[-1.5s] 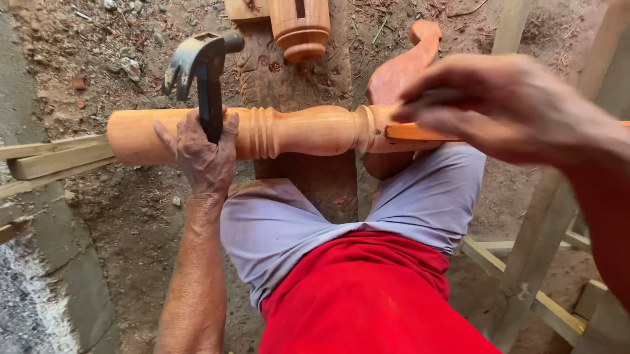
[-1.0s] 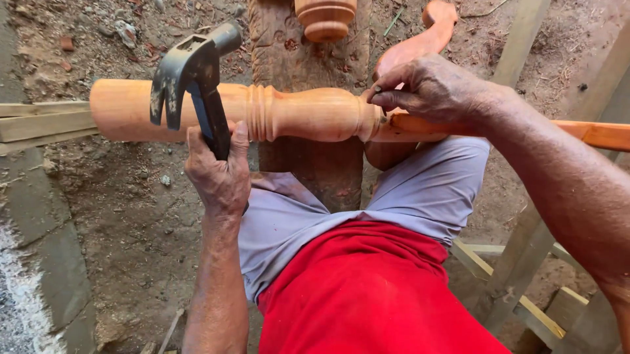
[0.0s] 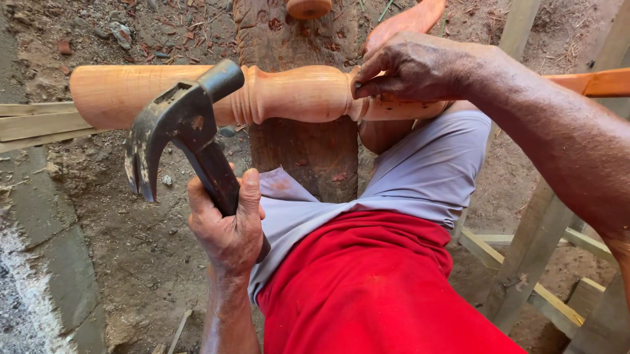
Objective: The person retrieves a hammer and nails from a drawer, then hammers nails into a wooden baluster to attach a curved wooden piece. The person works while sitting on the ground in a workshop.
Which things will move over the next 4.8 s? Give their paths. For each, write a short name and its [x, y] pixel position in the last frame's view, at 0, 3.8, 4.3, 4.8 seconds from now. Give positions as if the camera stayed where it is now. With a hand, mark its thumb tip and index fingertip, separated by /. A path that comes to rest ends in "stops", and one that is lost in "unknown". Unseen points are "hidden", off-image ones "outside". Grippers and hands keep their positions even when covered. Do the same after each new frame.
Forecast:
black claw hammer: [202, 148] [311, 129] [307, 128] [258, 136]
left hand: [253, 177]/[228, 173] [323, 175]/[300, 145] [321, 168]/[301, 135] [291, 189]/[246, 156]

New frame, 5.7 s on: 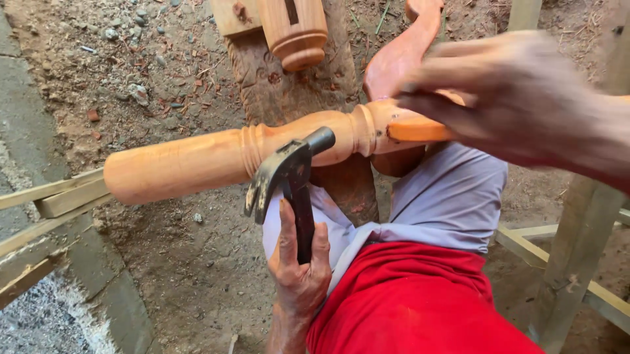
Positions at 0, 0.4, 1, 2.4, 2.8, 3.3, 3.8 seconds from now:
black claw hammer: [293, 187] [277, 164] [308, 137] [384, 85] [366, 80] [350, 88] [372, 93]
long metal nail: [404, 92] [499, 20] [396, 107] [391, 114] stops
left hand: [321, 229]/[283, 201] [308, 208]/[267, 178] [334, 180]/[303, 143] [379, 140]/[384, 87] [365, 143]/[364, 76] [352, 150]/[345, 86] [368, 152]/[367, 98]
right hand: [413, 110]/[410, 93] [562, 62]/[540, 58] [399, 114]/[392, 110] [401, 121]/[392, 118] [399, 117]/[389, 114] stops

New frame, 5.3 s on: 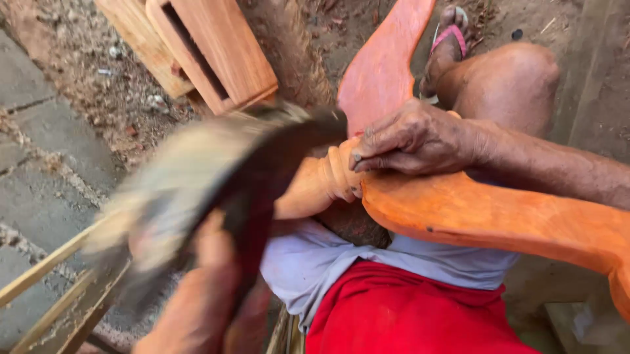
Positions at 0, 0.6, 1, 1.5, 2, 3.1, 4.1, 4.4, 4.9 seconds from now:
black claw hammer: [241, 202] [277, 186] [283, 181] [185, 203] [142, 218] [302, 197] [329, 194] [326, 197] [338, 191]
long metal nail: [355, 161] [358, 155] [356, 160] [356, 165] [391, 118] [379, 170] [385, 165] stops
left hand: [292, 269]/[276, 212] [283, 258]/[256, 203] [287, 260]/[264, 204] [276, 261]/[249, 208] [235, 302]/[181, 266] [304, 257]/[287, 216] [323, 259]/[318, 214] [317, 266]/[311, 225] [325, 260]/[324, 219]
right hand: [370, 173]/[359, 166] [366, 168]/[356, 161] [366, 171]/[356, 165] [368, 174]/[358, 167] [401, 104]/[390, 108] [407, 171]/[390, 161] [411, 172]/[391, 164] stops

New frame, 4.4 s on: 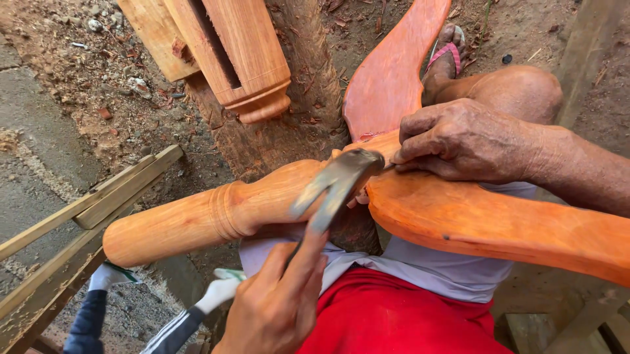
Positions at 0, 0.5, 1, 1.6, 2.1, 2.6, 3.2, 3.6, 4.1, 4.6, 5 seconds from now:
black claw hammer: [333, 195] [341, 189] [317, 197] [304, 219] [288, 212] [328, 199] [322, 216] [328, 206] [324, 201] [344, 194] [332, 211]
left hand: [320, 265]/[318, 223] [324, 259]/[326, 217] [317, 262]/[310, 228] [304, 275]/[298, 243] [292, 275]/[280, 251] [320, 262]/[320, 223] [312, 274]/[304, 246] [314, 269]/[310, 232] [321, 266]/[316, 232] [333, 261]/[334, 220] [326, 269]/[319, 234]

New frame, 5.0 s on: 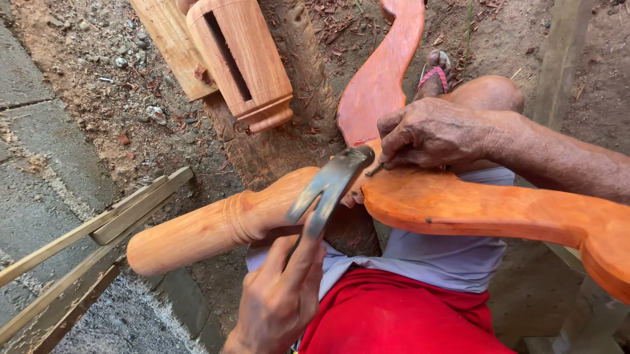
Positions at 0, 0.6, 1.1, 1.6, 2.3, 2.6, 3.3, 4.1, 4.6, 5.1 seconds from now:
black claw hammer: [325, 197] [312, 210] [308, 193] [262, 187] [325, 170] [340, 160] [376, 145] [379, 152] [382, 150] [364, 138]
long metal nail: [377, 168] [381, 168] [385, 157] [435, 116] [421, 143] [416, 144] stops
left hand: [322, 252]/[314, 213] [316, 266]/[308, 236] [315, 248]/[301, 212] [283, 224]/[263, 215] [322, 231]/[309, 188] [333, 223]/[328, 181] [355, 210]/[371, 163] [352, 211]/[373, 167] [349, 214]/[375, 175] [351, 201]/[365, 159]
right hand: [400, 167]/[392, 163] [400, 168]/[394, 163] [401, 158]/[391, 150] [446, 124]/[444, 113] [452, 139]/[434, 129] [447, 142]/[427, 135] [451, 145]/[424, 134] [448, 146]/[426, 138] [451, 146]/[428, 140] [449, 137]/[425, 134]

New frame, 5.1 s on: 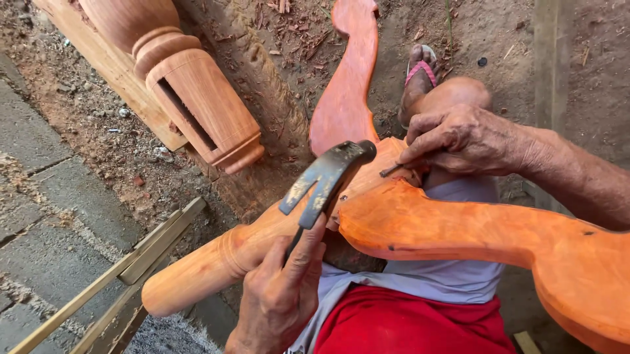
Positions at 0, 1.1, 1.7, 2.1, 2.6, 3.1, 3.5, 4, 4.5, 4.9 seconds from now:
black claw hammer: [323, 189] [324, 194] [306, 189] [316, 186] [338, 190] [334, 202] [314, 202] [255, 221] [274, 235] [303, 249]
turned wooden baluster with curved legs: [285, 222] [285, 222] [285, 222] [285, 222] [285, 222] [285, 222] [285, 222] [285, 222] [276, 247] [274, 245]
long metal nail: [394, 169] [400, 169] [396, 171] [397, 169] [398, 171] [396, 171] [395, 170] [402, 139] [408, 173] [412, 190]
left hand: [320, 250]/[320, 215] [316, 254]/[322, 224] [310, 253]/[298, 215] [316, 248]/[307, 209] [330, 252]/[332, 213] [327, 258]/[332, 234] [314, 257]/[312, 232] [279, 262]/[257, 254] [291, 259]/[266, 244] [293, 269]/[278, 259]
right hand: [430, 160]/[402, 160] [440, 169]/[416, 166] [439, 163]/[412, 161] [434, 163]/[411, 157] [435, 170]/[408, 161] [434, 167]/[408, 164] [430, 165]/[407, 162] [412, 148]/[408, 136] [421, 173]/[418, 162] [428, 193]/[423, 185]

